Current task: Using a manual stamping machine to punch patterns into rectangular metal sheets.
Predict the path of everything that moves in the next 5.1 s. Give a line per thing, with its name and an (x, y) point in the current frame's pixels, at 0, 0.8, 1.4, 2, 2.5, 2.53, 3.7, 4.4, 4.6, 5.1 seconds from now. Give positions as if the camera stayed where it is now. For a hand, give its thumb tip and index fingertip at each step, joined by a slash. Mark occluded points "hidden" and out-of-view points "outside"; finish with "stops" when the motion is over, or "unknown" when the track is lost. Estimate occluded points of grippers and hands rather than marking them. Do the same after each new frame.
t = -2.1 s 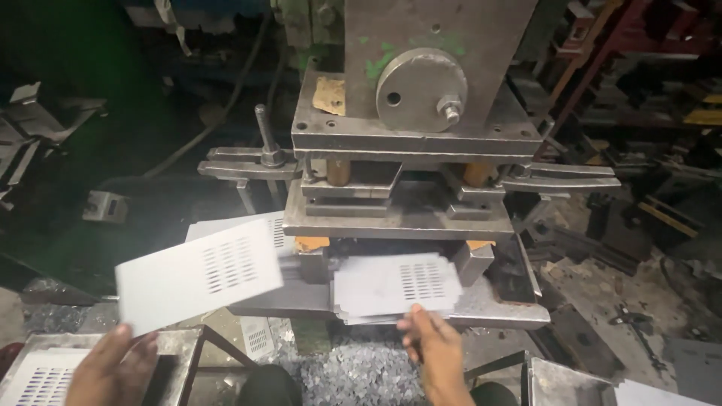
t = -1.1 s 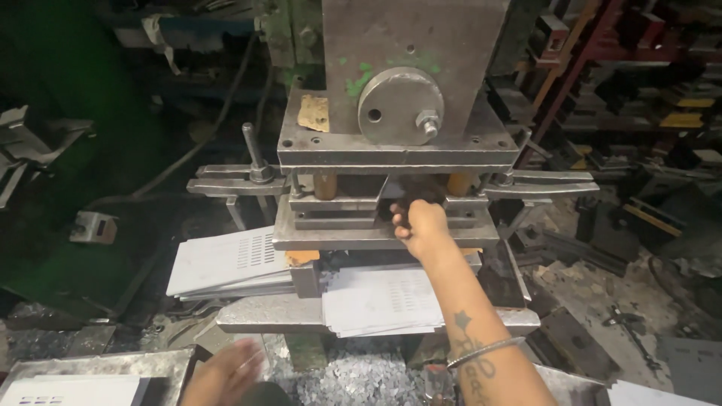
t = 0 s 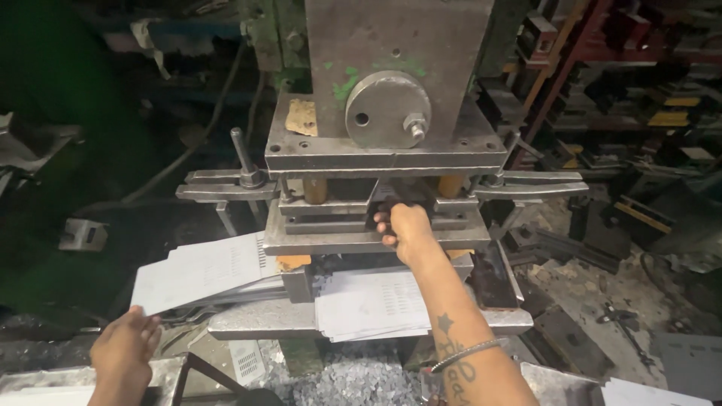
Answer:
slotted metal sheet: (400, 196) (397, 200) (366, 310) (366, 310) (366, 310) (366, 310) (366, 310) hidden hidden hidden
slotted metal sheet: (205, 274) (175, 316) (318, 279) (403, 198) (399, 195) (400, 195) (379, 234) (369, 306) stops
slotted metal sheet: hidden (212, 267) (212, 267) (212, 267) (212, 267) (212, 267) (155, 321) (368, 238) (380, 213) (375, 211)
left hand: (138, 311)/(141, 312) (108, 374)/(119, 374) (233, 309)/(248, 302) (279, 311)/(290, 308) (141, 312)/(147, 316) (144, 306)/(150, 311) (85, 372)/(99, 372) (307, 258)/(321, 258) (308, 254)/(320, 256) (270, 344)/(285, 336)
right hand: (393, 211)/(382, 208) (400, 216)/(394, 217) (395, 328)/(386, 337) (389, 208)/(382, 217) (391, 213)/(381, 211) (391, 213)/(381, 210) (404, 244)/(400, 248) (384, 275)/(373, 270) (386, 218)/(376, 222) (393, 219)/(390, 221)

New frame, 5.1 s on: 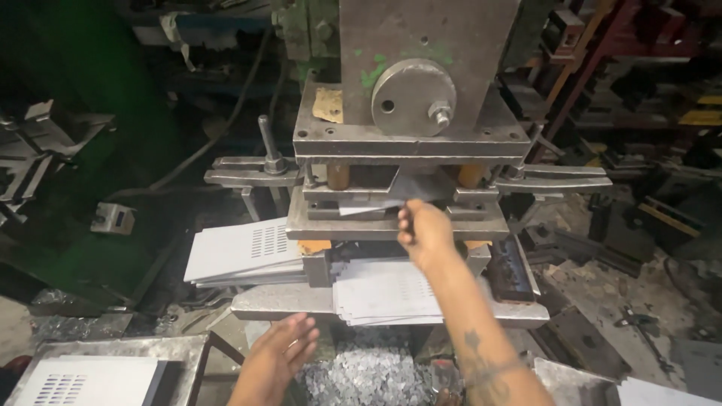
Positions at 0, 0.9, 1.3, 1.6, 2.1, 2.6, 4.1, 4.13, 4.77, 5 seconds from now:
slotted metal sheet: (395, 197) (422, 188) (421, 186) (422, 184) (417, 194) (401, 277) (387, 289) stops
slotted metal sheet: (244, 248) (244, 248) (244, 248) (240, 249) (207, 276) (209, 283) (419, 185) (419, 184) (417, 192) (421, 187)
slotted metal sheet: hidden hidden hidden hidden (247, 234) (247, 234) (247, 234) (247, 234) (233, 252) (205, 273)
left hand: (290, 322)/(304, 317) (247, 366)/(259, 359) (188, 300)/(197, 305) (191, 268)/(183, 277) (149, 327)/(158, 328) (138, 342)/(150, 338) (192, 269)/(187, 280) (194, 269)/(189, 279) (178, 300)/(192, 301) (145, 327)/(153, 325)
right hand: (411, 208)/(409, 210) (417, 202)/(412, 193) (413, 203)/(408, 196) (411, 202)/(407, 196) (414, 199)/(409, 190) (427, 307)/(417, 311) (411, 202)/(401, 198) (411, 202)/(401, 198) (412, 203)/(401, 194) (415, 198)/(408, 191)

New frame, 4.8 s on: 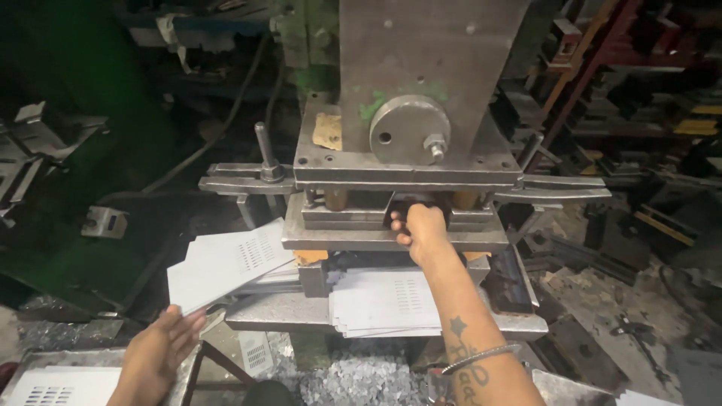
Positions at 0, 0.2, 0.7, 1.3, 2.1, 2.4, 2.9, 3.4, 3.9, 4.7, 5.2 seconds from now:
slotted metal sheet: (417, 203) (421, 197) (400, 293) (388, 301) (388, 301) (388, 301) (388, 301) hidden hidden hidden hidden
slotted metal sheet: (230, 266) (200, 286) (201, 298) (413, 214) (423, 196) (422, 195) (421, 202) (406, 275) (390, 305) stops
slotted metal sheet: hidden (240, 258) (240, 258) (240, 258) (240, 258) (241, 262) (200, 301) (148, 326) (373, 264) (427, 197) (424, 196)
left hand: (171, 310)/(186, 311) (137, 338)/(145, 336) (128, 347)/(142, 341) (337, 242)/(352, 244) (162, 334)/(188, 340) (189, 299)/(198, 307) (138, 348)/(150, 350) (69, 386)/(82, 380) (291, 284)/(306, 280) (197, 338)/(215, 339) (192, 314)/(199, 313)
right hand: (412, 214)/(401, 204) (415, 209)/(408, 202) (425, 322)/(419, 325) (410, 223)/(396, 225) (413, 211)/(402, 207) (412, 209)/(404, 205) (415, 210)/(404, 202) (434, 302)/(429, 303) (403, 314)/(393, 315) (419, 212)/(412, 206) (415, 213)/(405, 206)

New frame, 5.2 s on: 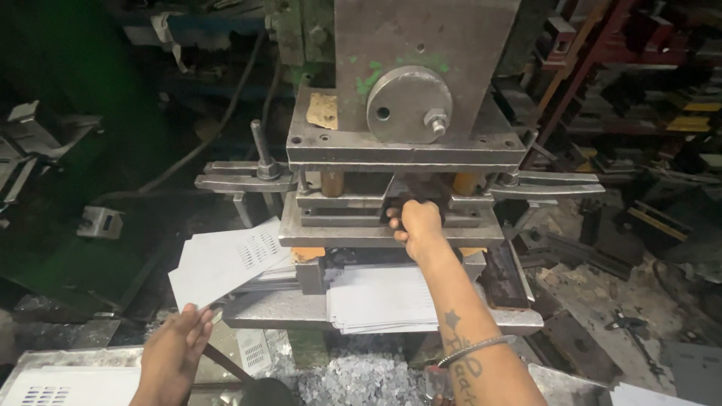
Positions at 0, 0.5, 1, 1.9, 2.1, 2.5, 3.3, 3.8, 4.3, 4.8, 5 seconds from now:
slotted metal sheet: (415, 193) (415, 200) (402, 282) (382, 298) (382, 298) (382, 298) (382, 298) hidden hidden hidden hidden
slotted metal sheet: (229, 265) (207, 300) (186, 314) (417, 194) (420, 193) (416, 191) (415, 200) (400, 268) (383, 300) stops
slotted metal sheet: hidden (231, 254) (231, 254) (231, 254) (231, 254) (231, 254) (207, 279) (135, 317) (376, 252) (414, 194) (417, 192)
left hand: (186, 311)/(194, 311) (145, 346)/(155, 347) (127, 363)/(132, 359) (301, 283)/(315, 278) (219, 319)/(232, 314) (155, 295)/(164, 302) (143, 326)/(153, 324) (59, 370)/(76, 366) (293, 274)/(307, 271) (291, 306)/(309, 304) (239, 347)/(253, 347)
right hand: (407, 210)/(397, 203) (409, 209)/(397, 201) (429, 304)/(421, 308) (404, 205)/(396, 207) (415, 207)/(408, 202) (409, 209)/(401, 205) (411, 208)/(402, 201) (430, 292)/(423, 291) (403, 307)/(389, 306) (405, 204)/(394, 206) (413, 208)/(405, 203)

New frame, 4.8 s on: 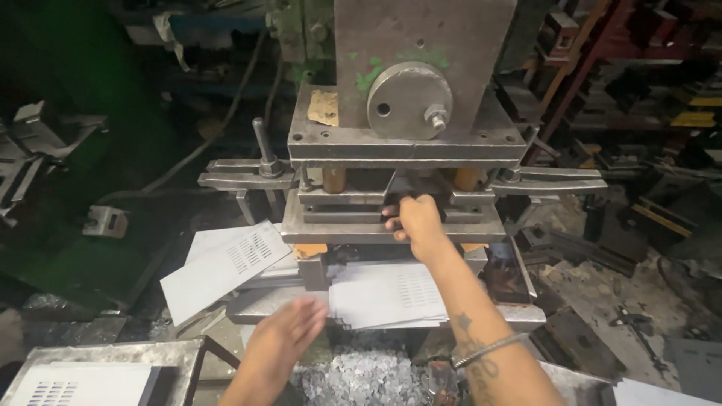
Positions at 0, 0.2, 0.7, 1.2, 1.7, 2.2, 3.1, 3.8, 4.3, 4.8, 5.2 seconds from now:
slotted metal sheet: (415, 189) (418, 187) (417, 187) (416, 194) (394, 221) (393, 295) (393, 295) (393, 295) (393, 295) hidden hidden
slotted metal sheet: (226, 272) (226, 272) (224, 265) (212, 284) (191, 300) (343, 256) (422, 188) (424, 188) (424, 197) (403, 286) (392, 296)
slotted metal sheet: (214, 239) (214, 239) (214, 239) (214, 239) (214, 239) (214, 239) (214, 239) (214, 239) (272, 256) (341, 248) (431, 238)
left hand: (294, 300)/(312, 299) (243, 342)/(257, 342) (163, 316)/(190, 318) (160, 333)/(164, 337) (133, 358)/(143, 356) (258, 284)/(274, 280) (177, 268)/(174, 267) (196, 269)/(182, 277) (176, 277)/(174, 281) unknown
right hand: (406, 199)/(395, 202) (415, 204)/(406, 199) (410, 202)/(400, 200) (411, 206)/(400, 200) (418, 231)/(415, 236) (407, 314)/(395, 322) (410, 205)/(402, 200) (413, 205)/(402, 200) (415, 200)/(406, 195) (430, 311)/(418, 317) (411, 283)/(397, 276)

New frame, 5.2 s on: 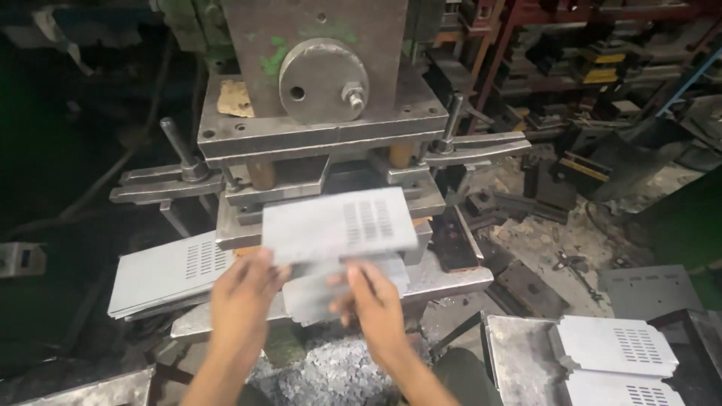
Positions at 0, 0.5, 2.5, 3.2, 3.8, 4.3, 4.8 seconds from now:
slotted metal sheet: (338, 226) (353, 173) (349, 277) (335, 281) stops
slotted metal sheet: (171, 272) (171, 272) hidden (367, 173) (364, 169) (358, 170) (364, 171)
left hand: (258, 255)/(271, 257) (187, 279)/(201, 277) unknown
right hand: (355, 270)/(341, 265) (349, 178)/(340, 184) (376, 299)/(370, 304) (345, 186)/(337, 193) (349, 189)/(339, 189) stops

